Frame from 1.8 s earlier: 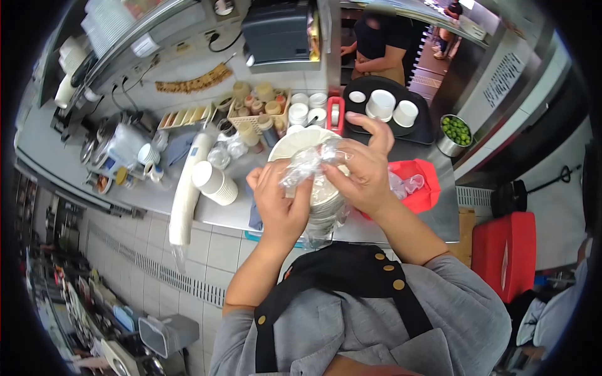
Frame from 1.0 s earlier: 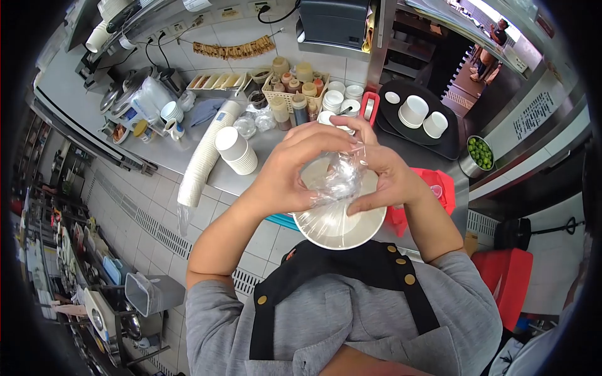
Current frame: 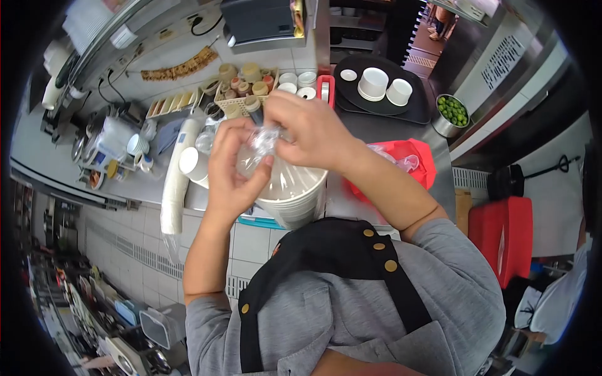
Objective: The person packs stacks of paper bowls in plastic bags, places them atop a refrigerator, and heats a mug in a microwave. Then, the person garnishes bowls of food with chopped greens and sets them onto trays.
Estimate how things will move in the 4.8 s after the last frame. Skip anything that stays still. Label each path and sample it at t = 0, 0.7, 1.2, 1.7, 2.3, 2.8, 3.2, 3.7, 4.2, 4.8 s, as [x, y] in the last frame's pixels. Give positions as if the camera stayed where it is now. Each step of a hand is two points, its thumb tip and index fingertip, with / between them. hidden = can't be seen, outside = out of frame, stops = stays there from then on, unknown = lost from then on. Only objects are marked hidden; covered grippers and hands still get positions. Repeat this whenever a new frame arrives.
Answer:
bagged stack of wide paper bowls: [290, 188] [278, 184] [267, 223] [257, 230] [207, 291] [138, 311] [83, 240] [98, 175] [92, 166] [92, 166]
long bagged stack of narrow paper bowls: [177, 179] [177, 179] [177, 179] [177, 179] [177, 179] [179, 178] [145, 133] [145, 138] [137, 150] [135, 160]
left hand: [267, 159]/[255, 144] [244, 125]/[238, 121] [248, 208]/[257, 145] [254, 287]/[235, 240] [193, 331]/[154, 304] [133, 330]/[112, 307] [76, 257]/[63, 237] [85, 170]/[81, 146] [83, 129]/[87, 128] [78, 132]/[81, 131]
right hand: [282, 140]/[278, 122] [271, 140]/[272, 125] [267, 176]/[260, 160] [233, 180]/[219, 192] [183, 274]/[191, 279] [163, 232]/[158, 231] [83, 142]/[85, 141] [73, 110]/[79, 105] [89, 156]/[86, 125] [82, 149]/[86, 147]

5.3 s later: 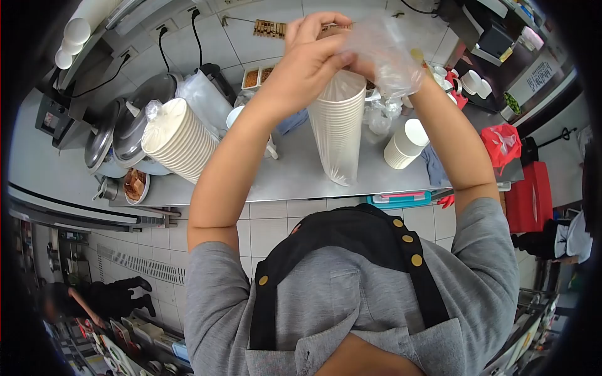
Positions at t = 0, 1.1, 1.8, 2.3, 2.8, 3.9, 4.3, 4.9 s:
long bagged stack of narrow paper bowls: [338, 124] [347, 86] [344, 119] [353, 116] [342, 124] [318, 112] [326, 117] [350, 123]
left hand: [347, 56]/[351, 53] [333, 52]/[329, 56] [341, 62]/[342, 64] [369, 123]/[364, 120] [346, 63]/[339, 56] [384, 75]/[370, 54] [378, 67]/[364, 45] [371, 73]/[362, 64]
right hand: [336, 48]/[328, 41] [351, 55]/[369, 64] [358, 84]/[352, 76] [369, 61]/[367, 70] [365, 90]/[358, 78] [390, 76]/[386, 73] [391, 71]/[388, 68] [390, 72]/[400, 61]

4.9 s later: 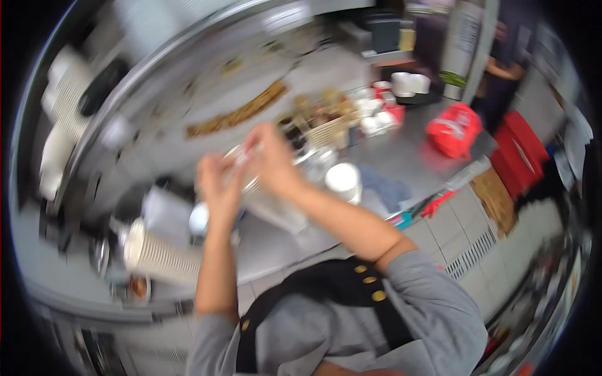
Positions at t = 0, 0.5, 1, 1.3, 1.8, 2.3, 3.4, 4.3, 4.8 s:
bagged stack of wide paper bowls: [162, 254] [162, 254] [162, 254] [162, 254] [162, 254] [161, 260] [93, 329] [85, 329] [70, 317]
long bagged stack of narrow paper bowls: [271, 199] [252, 197] [252, 198] [262, 189] [235, 250] [149, 361] hidden hidden hidden
left hand: [239, 167]/[228, 164] [229, 168]/[229, 153] [236, 161]/[234, 155] [246, 174]/[246, 162] [211, 275]/[200, 235] outside/[130, 355] unknown
right hand: [251, 158]/[254, 144] [236, 158]/[237, 150] [223, 130]/[225, 130] [250, 121]/[247, 112] [256, 262]/[223, 235] [151, 264]/[143, 248] [80, 331]/[79, 321] [79, 336]/[78, 330] [65, 328]/[64, 321]

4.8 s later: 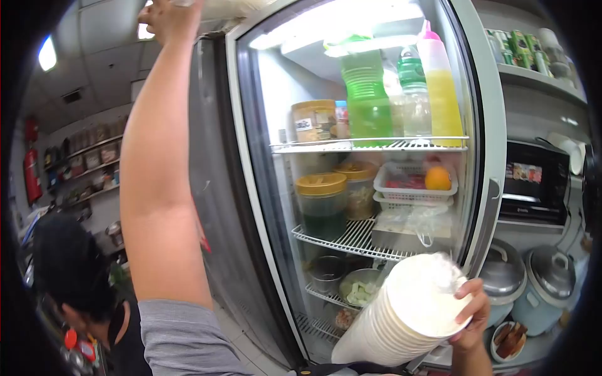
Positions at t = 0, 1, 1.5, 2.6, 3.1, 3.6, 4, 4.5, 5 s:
bagged stack of wide paper bowls: [406, 315] [392, 306] [325, 345] [127, 39] [181, 24] [218, 12] [225, 16] [227, 19] [243, 8]
long bagged stack of narrow paper bowls: [224, 9] [241, 7] [248, 7] stops
left hand: outside [276, 56]/[293, 38] [302, 349]/[368, 296] [85, 69]/[82, 63] [162, 19]/[147, 19] [213, 11]/[208, 7] [222, 24]/[225, 18] [213, 16]/[217, 11] [251, 219]/[263, 176]
right hand: [452, 339]/[463, 317] [383, 344]/[421, 334] [324, 350]/[339, 337] [458, 252]/[501, 223] [463, 247]/[495, 224] [467, 251]/[500, 233] [466, 253]/[502, 235] [464, 252]/[499, 232] [451, 345]/[484, 321]

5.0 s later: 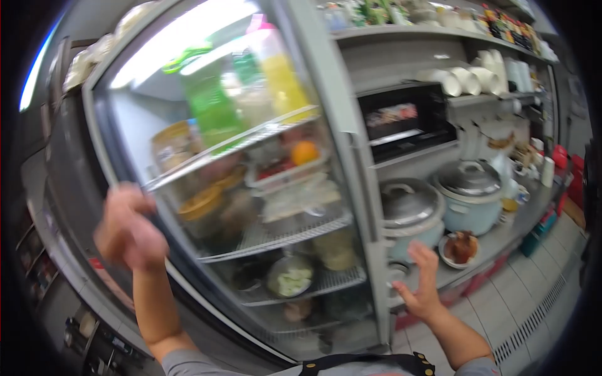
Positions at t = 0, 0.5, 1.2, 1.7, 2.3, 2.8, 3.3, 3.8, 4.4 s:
white mug with blue print: [520, 195] [520, 195] [520, 195] [520, 195] [518, 196] [525, 193] [536, 178] [536, 166] [512, 153]
left hand: [135, 261]/[134, 219] [491, 301]/[490, 285] [543, 236]/[546, 223] [548, 221]/[547, 213] [528, 307]/[523, 313] [533, 310]/[529, 317] [531, 326]/[528, 332] [494, 181]/[490, 177] [464, 143]/[454, 143]
right hand: [395, 284]/[411, 250] [512, 340]/[510, 345] unknown

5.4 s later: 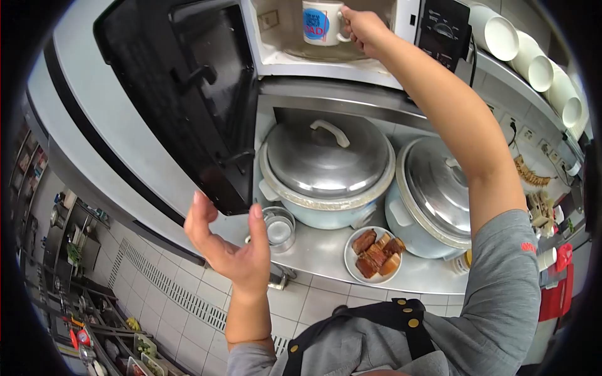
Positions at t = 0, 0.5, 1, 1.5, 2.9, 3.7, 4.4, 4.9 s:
black microwave door: [188, 103] [206, 99] [341, 39] [365, 33] hidden hidden hidden hidden
small clear bag of plastic lids: [533, 241] [533, 241] [533, 241] [533, 241] [533, 241] [533, 241] [535, 245] [517, 256]
left hand: [252, 206]/[196, 193] [282, 208]/[227, 189] [420, 123]/[406, 84] [408, 159]/[403, 138] unknown
right hand: [339, 7]/[343, 24] [342, 23]/[357, 24] [436, 73]/[441, 88] [436, 66]/[434, 84] unknown

